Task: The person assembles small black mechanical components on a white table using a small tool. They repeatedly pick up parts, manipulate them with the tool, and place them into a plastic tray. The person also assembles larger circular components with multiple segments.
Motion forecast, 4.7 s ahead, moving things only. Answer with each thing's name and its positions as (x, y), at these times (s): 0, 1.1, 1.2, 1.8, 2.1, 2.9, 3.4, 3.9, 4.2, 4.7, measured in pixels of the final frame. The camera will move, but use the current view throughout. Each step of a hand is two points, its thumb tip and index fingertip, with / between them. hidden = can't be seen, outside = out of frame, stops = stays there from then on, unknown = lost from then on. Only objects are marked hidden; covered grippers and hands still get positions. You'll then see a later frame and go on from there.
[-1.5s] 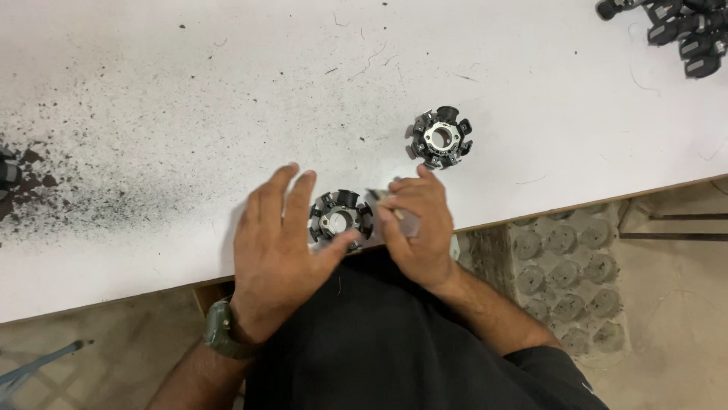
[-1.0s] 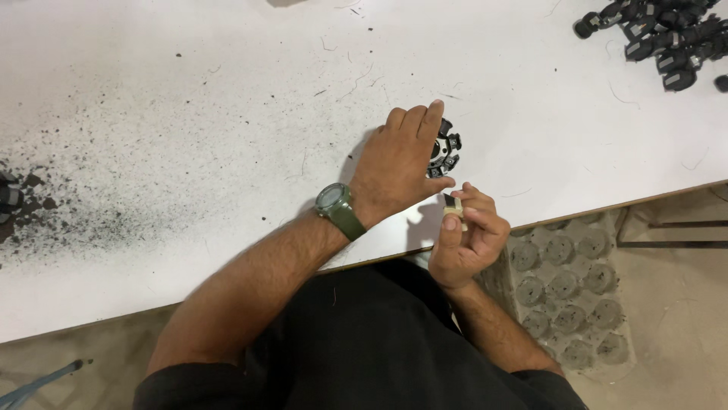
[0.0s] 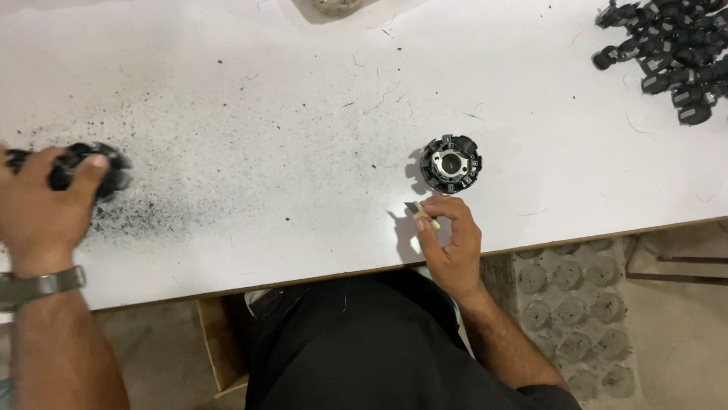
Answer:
small blade tool with taped handle: (422, 214) (406, 225) (400, 227) (374, 248) (370, 247) (370, 247) (364, 246) (383, 245) (382, 243) (372, 251)
black segmented stator with metal hub: (91, 171) (341, 240) (340, 238) (346, 242) (342, 241) (344, 242) (343, 241) (347, 241) stops
left hand: (103, 160)/(55, 148) (331, 274)/(349, 190) (327, 263)/(337, 191) (346, 244)/(343, 232) (345, 244)/(345, 233) (347, 240)/(343, 238) (343, 238)/(340, 233) (343, 237)/(336, 227) (340, 235)/(341, 220) (340, 233)/(341, 223)
right hand: (422, 222)/(428, 211) (407, 232)/(414, 219) (402, 236)/(407, 222) (367, 255)/(371, 244) (363, 254)/(368, 243) (362, 252)/(366, 241) (361, 251)/(362, 240) (371, 243)/(375, 233) (371, 244)/(376, 233) (364, 255)/(368, 243)

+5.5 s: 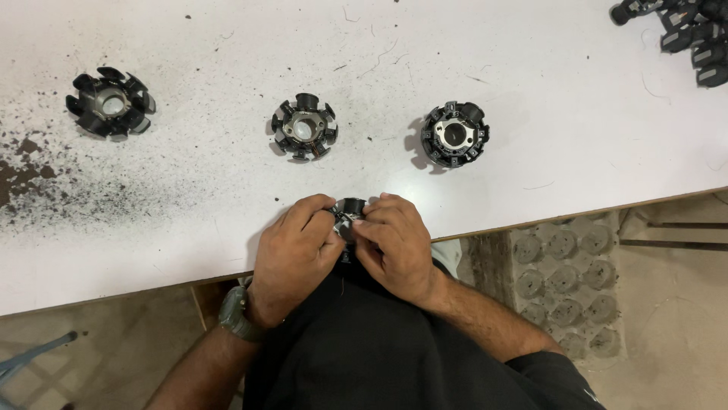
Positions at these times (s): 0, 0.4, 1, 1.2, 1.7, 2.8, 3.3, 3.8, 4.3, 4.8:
small blade tool with taped handle: (355, 229) (403, 202) (447, 150) (381, 213) (359, 220) (366, 219) (365, 210) (369, 206) (357, 216) (354, 216)
black segmented stator with metal hub: (347, 229) (382, 197) (429, 152) stops
black segmented stator with metal hub: (304, 128) (304, 128) (329, 214) (330, 212) (328, 213) (327, 213) (328, 211) (325, 206) (336, 211) (338, 212)
left hand: (330, 227)/(329, 222) (313, 173)/(258, 120) (343, 245)/(330, 183) (337, 223)/(328, 203) (329, 217)/(328, 204) (316, 208)/(306, 200) (326, 206)/(315, 194) (318, 202)/(319, 190) (320, 202)/(319, 192) (318, 210)/(316, 207)
right hand: (355, 234)/(357, 223) (383, 194)/(391, 187) (441, 153)/(451, 145) (379, 217)/(386, 202) (352, 221)/(355, 206) (353, 219)/(357, 207) (358, 215)/(364, 206) (358, 208)/(362, 199) (346, 221)/(350, 209) (345, 221)/(350, 211)

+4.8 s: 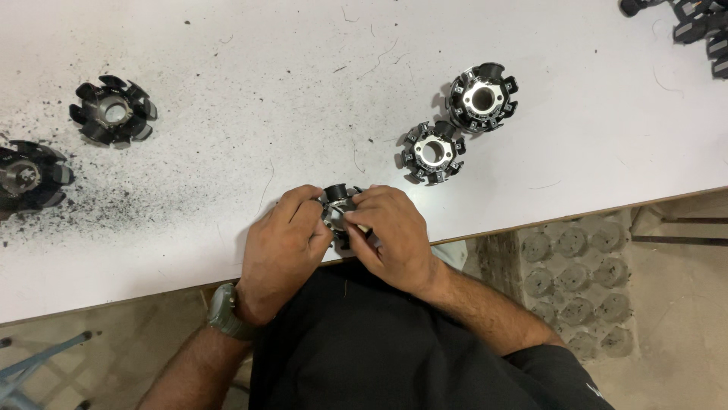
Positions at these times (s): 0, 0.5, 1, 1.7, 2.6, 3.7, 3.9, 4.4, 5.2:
small blade tool with taped handle: (354, 221) (341, 214) (511, 186) (550, 176) (413, 210) (374, 215) (372, 212) (358, 209) (378, 207)
black segmented stator with metal hub: (339, 216) (339, 216) (430, 166) (500, 167) stops
black segmented stator with metal hub: (113, 110) (113, 110) (113, 110) (113, 110) (312, 188) (342, 209) stops
left hand: (318, 215)/(316, 212) (321, 221)/(321, 207) (438, 205)/(426, 122) (491, 210)/(506, 123) (335, 225)/(307, 126) (346, 213)/(344, 204) (348, 206)/(344, 198) (345, 207)/(342, 202) (340, 201)/(333, 174)
right hand: (346, 226)/(349, 216) (348, 225)/(346, 215) (509, 197)/(530, 193) (549, 190)/(566, 187) (413, 220)/(423, 208) (365, 218)/(367, 203) (365, 217)/(367, 202) (361, 216)/(361, 205) (369, 210)/(374, 199)

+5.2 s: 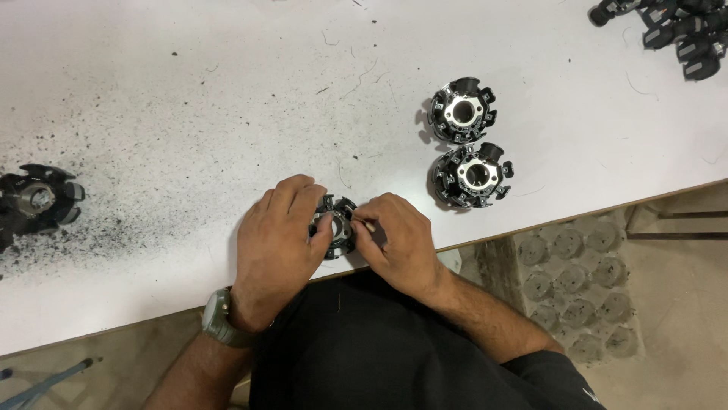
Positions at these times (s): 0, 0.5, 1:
left hand: (326, 219)/(317, 193) (328, 227)/(330, 211) (322, 221)/(321, 213)

